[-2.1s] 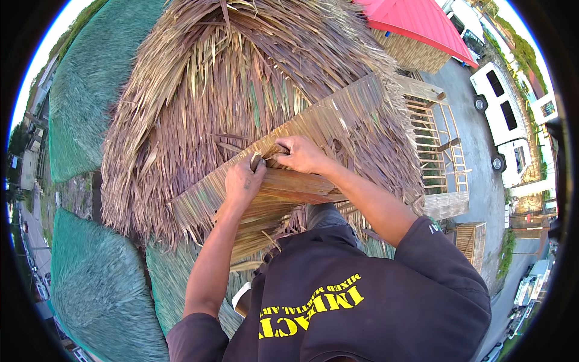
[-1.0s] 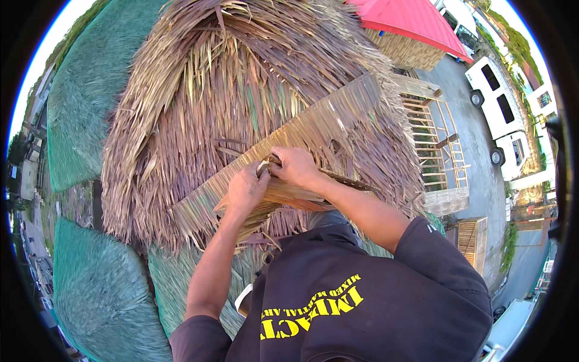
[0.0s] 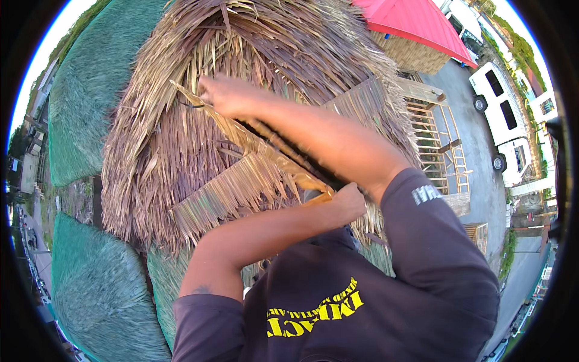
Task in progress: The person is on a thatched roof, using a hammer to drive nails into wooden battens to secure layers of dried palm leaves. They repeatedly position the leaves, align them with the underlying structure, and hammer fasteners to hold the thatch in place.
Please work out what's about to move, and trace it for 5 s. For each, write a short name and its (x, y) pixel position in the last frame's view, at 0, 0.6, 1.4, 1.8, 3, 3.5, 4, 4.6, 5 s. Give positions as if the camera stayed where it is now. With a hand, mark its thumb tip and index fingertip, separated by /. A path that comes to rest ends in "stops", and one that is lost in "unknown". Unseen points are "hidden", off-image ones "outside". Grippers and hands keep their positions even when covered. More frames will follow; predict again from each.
folded golden palm thatch panel: (271, 158) (281, 159) (317, 165) (314, 172) (354, 143) stops
long brown palm thatch panel: (258, 176) (258, 176) (258, 176) (301, 117) (231, 125) (272, 162) (240, 167) (243, 199) (230, 210)
left hand: (355, 211)/(355, 210) (307, 165)/(317, 154) (293, 156)/(291, 152) (265, 154)/(262, 149) (215, 104)/(213, 99) (241, 151)/(237, 143) (240, 146)/(233, 145) (231, 181)/(231, 166) (242, 175)/(237, 164)
right hand: (205, 99)/(207, 90) (252, 142)/(245, 126) (337, 142)/(333, 141) (334, 150)/(329, 150) (236, 101)/(234, 95) (262, 139)/(263, 133) (251, 139)/(253, 134) (240, 183)/(243, 173) (255, 161)/(254, 159)

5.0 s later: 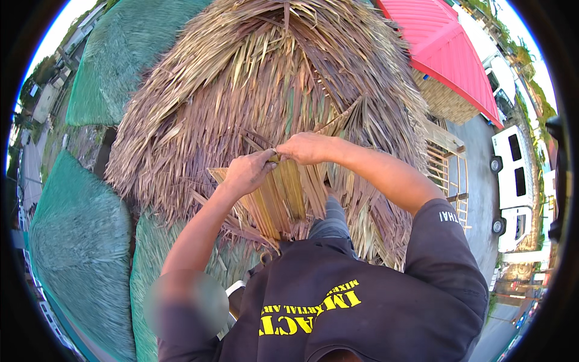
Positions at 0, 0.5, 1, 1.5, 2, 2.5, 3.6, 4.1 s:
long brown palm thatch panel: (285, 186) (283, 185) (285, 183) (278, 187) (298, 184) (303, 169) (268, 175) (289, 154)
short thatch panel with green leaves: hidden hidden hidden hidden hidden hidden (304, 162) (333, 146)
left hand: (273, 166)/(270, 154) (261, 160)/(255, 157) (270, 150)/(266, 148) (317, 206)/(324, 199) (348, 181)/(354, 176) (351, 172)/(357, 161) (248, 183)/(255, 181) (282, 161)/(290, 148)
right hand: (288, 157)/(287, 155) (267, 154)/(274, 150) (273, 129)/(277, 125) (288, 99)/(292, 96) (220, 117)/(227, 103) (328, 181)/(314, 165) (312, 177)/(300, 171) (313, 165)/(305, 163)

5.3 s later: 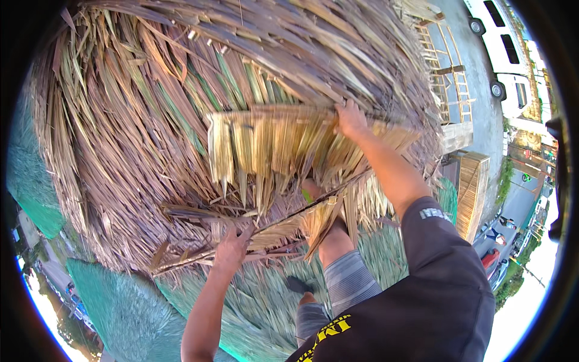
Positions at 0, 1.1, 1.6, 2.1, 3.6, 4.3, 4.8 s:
folded golden palm thatch panel: (303, 136) (439, 283) outside hidden hidden hidden hidden
long brown palm thatch panel: (262, 233) (436, 279) outside hidden hidden hidden hidden
short thatch panel with green leaves: (299, 149) (445, 252) outside hidden hidden hidden hidden
left hand: (246, 245)/(253, 228) outside outside/(115, 15) (151, 27)/(137, 40) (113, 44)/(114, 49) unknown
right hand: (338, 130)/(339, 106) (458, 306)/(465, 292) unknown

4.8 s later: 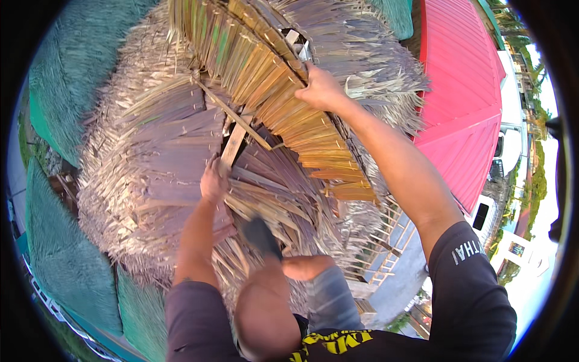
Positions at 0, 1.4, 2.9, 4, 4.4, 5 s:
folded golden palm thatch panel: (285, 104) (226, 130) (89, 87) (108, 165) (220, 161) (148, 138)
long brown palm thatch panel: (276, 95) (228, 125) (90, 81) (101, 169) (214, 166) (145, 140)
short thatch panel with green leaves: (262, 77) (234, 111) (73, 46) (76, 173) (205, 176) (147, 140)
claw hammer: hidden hidden outside (176, 1) (175, 22) (121, 54)
left hand: (223, 170)/(214, 158) (190, 147)/(192, 140) unknown
right hand: (296, 91)/(303, 66) (233, 197)/(236, 155) unknown

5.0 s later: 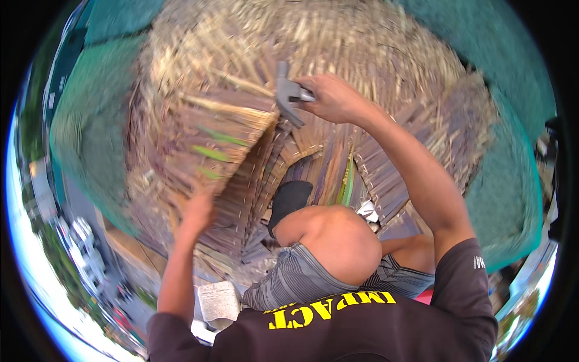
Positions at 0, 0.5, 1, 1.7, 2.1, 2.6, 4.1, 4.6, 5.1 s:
short thatch panel with green leaves: (213, 149) (434, 105) (416, 121) (425, 121) (417, 207) (402, 203) (397, 216) (394, 212) (394, 209)
claw hammer: (300, 94) (432, 191) (434, 182) (451, 210) (401, 255) (369, 241) (362, 242) (357, 254) (354, 253)
left hand: (210, 207)/(215, 181) (422, 141)/(452, 148) (179, 217)/(174, 212) (193, 224)/(194, 213) (301, 154)/(300, 148) (373, 213)/(375, 208) (375, 231)/(380, 228) (368, 226)/(372, 225) (363, 227)/(367, 225)
right hand: (299, 105)/(290, 88) (456, 156)/(456, 148) (431, 172)/(450, 156) (454, 190)/(467, 181) (418, 245)/(420, 242) (370, 234)/(367, 235) (380, 232)/(372, 234) (361, 250)/(354, 252) (352, 251)/(350, 253)

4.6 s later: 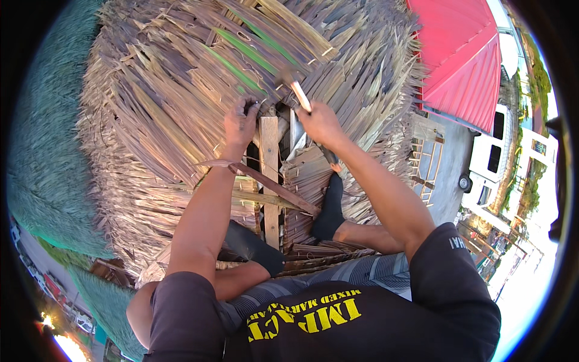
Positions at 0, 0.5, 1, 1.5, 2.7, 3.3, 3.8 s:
short thatch panel with green leaves: (226, 72) (223, 74) (228, 70) (225, 71) (199, 94) (201, 96) (200, 103)
claw hammer: (308, 109) (303, 119) (293, 116) (292, 112) (237, 121) (251, 153) (250, 152)
left hand: (257, 107)/(254, 100) (262, 111)/(259, 104) (261, 111)/(258, 105) (251, 110)/(251, 98) (207, 135)/(205, 130) (228, 149)/(225, 146) (229, 150)/(224, 146)
right hand: (295, 108)/(307, 114) (297, 126)/(307, 124) (291, 127)/(301, 124) (285, 126)/(296, 123) (228, 137)/(245, 136) (252, 163)/(261, 154) (255, 161)/(265, 153)

